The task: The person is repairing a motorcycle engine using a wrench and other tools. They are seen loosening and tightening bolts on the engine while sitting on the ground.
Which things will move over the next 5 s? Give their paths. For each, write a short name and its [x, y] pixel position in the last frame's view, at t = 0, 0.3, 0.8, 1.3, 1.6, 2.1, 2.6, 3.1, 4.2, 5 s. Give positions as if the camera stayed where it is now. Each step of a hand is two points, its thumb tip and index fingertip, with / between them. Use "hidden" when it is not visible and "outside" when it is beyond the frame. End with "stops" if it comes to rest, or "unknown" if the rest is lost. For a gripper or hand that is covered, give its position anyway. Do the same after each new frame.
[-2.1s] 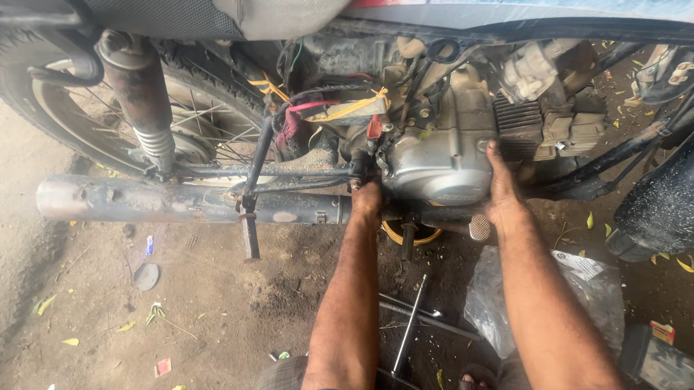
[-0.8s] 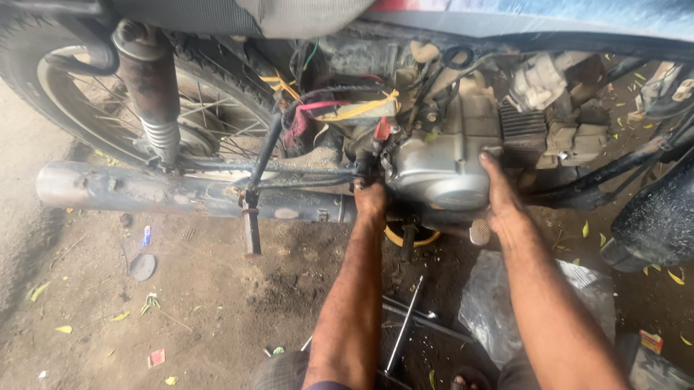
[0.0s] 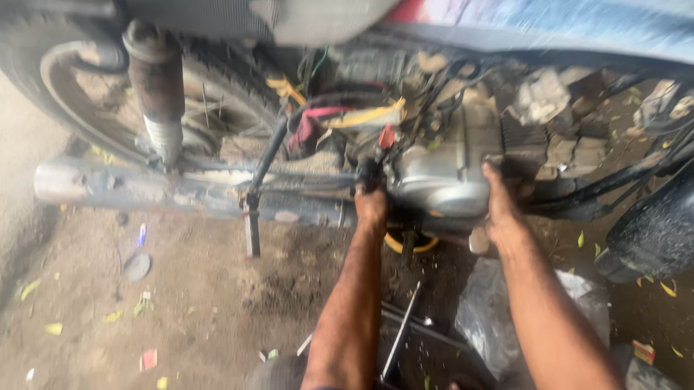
black clutch cable: [427, 106] [427, 106] [427, 97] [436, 92] [431, 99] [436, 102] [450, 106] [455, 110] [397, 69] [383, 82]
left hand: [381, 183]/[376, 179] [380, 186]/[376, 184] [392, 165]/[385, 149] [394, 155]/[385, 155] [392, 163]/[379, 158] [380, 172]/[381, 156] [376, 173]/[380, 153] [375, 171]/[380, 153] [380, 182]/[371, 173] [374, 177]/[379, 181]
right hand: [485, 163]/[478, 170] [481, 162]/[483, 173] [405, 127]/[407, 124] [414, 120]/[417, 124] [400, 133]/[403, 137] [405, 160]/[406, 154] [411, 170]/[405, 154] [406, 170]/[404, 158] [331, 118]/[322, 85] [494, 163]/[496, 173]

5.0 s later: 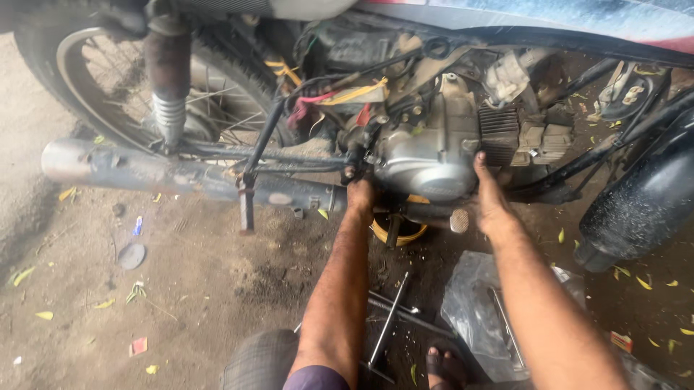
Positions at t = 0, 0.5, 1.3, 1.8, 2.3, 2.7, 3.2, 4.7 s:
left hand: [369, 168]/[373, 173] [373, 179]/[375, 175] [374, 177]/[375, 176] [374, 175]/[375, 175] [378, 176]/[382, 175] [376, 178]/[381, 182] [385, 193]/[389, 184] [466, 135]/[461, 122]
right hand: [482, 154]/[485, 166] [472, 147]/[479, 165] [471, 147]/[481, 160] [473, 149]/[484, 159] [472, 144]/[476, 156] [481, 144]/[480, 157] [474, 143]/[492, 150] [554, 219]/[556, 230]

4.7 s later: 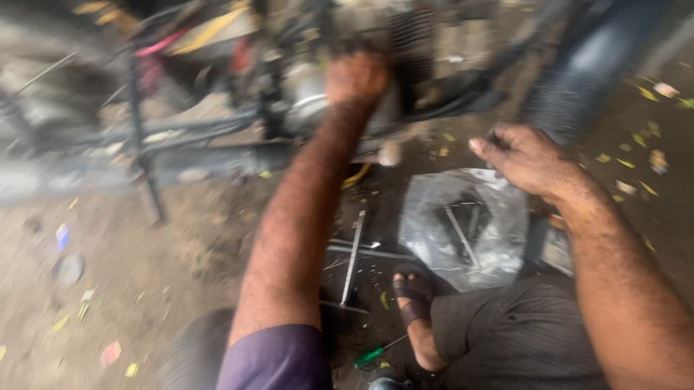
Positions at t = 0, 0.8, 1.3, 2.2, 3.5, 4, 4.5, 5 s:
left hand: [376, 67]/[367, 52] [372, 73]/[353, 76] [365, 59]/[346, 68] [360, 54]/[352, 67] [365, 47]/[347, 48] [382, 16]/[347, 24] [477, 254]/[467, 217] [276, 139]/[277, 128]
right hand: [472, 141]/[479, 152] [477, 196]/[477, 201] [415, 245]/[415, 247] [438, 267]/[443, 260] [428, 273]/[435, 266] [426, 271]/[432, 265] [437, 264]/[442, 258] [472, 192]/[478, 182]

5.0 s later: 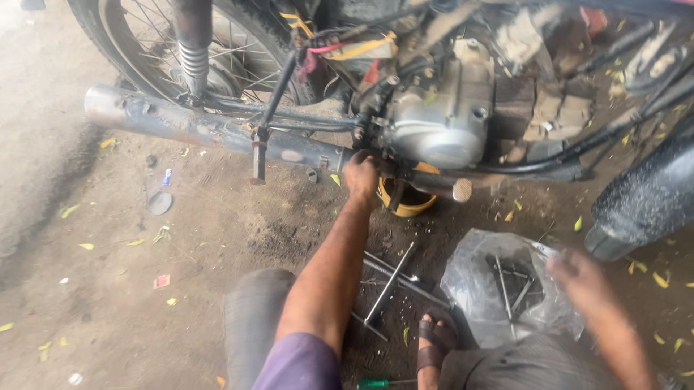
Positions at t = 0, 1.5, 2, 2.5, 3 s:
left hand: [372, 158]/[374, 149] [387, 161]/[378, 139] [383, 161]/[376, 141] [384, 160]/[380, 146] [382, 147]/[383, 159]
right hand: [544, 257]/[552, 250] [478, 112]/[474, 121] [477, 112]/[475, 124] [479, 114]/[472, 123] [393, 270]/[398, 264]

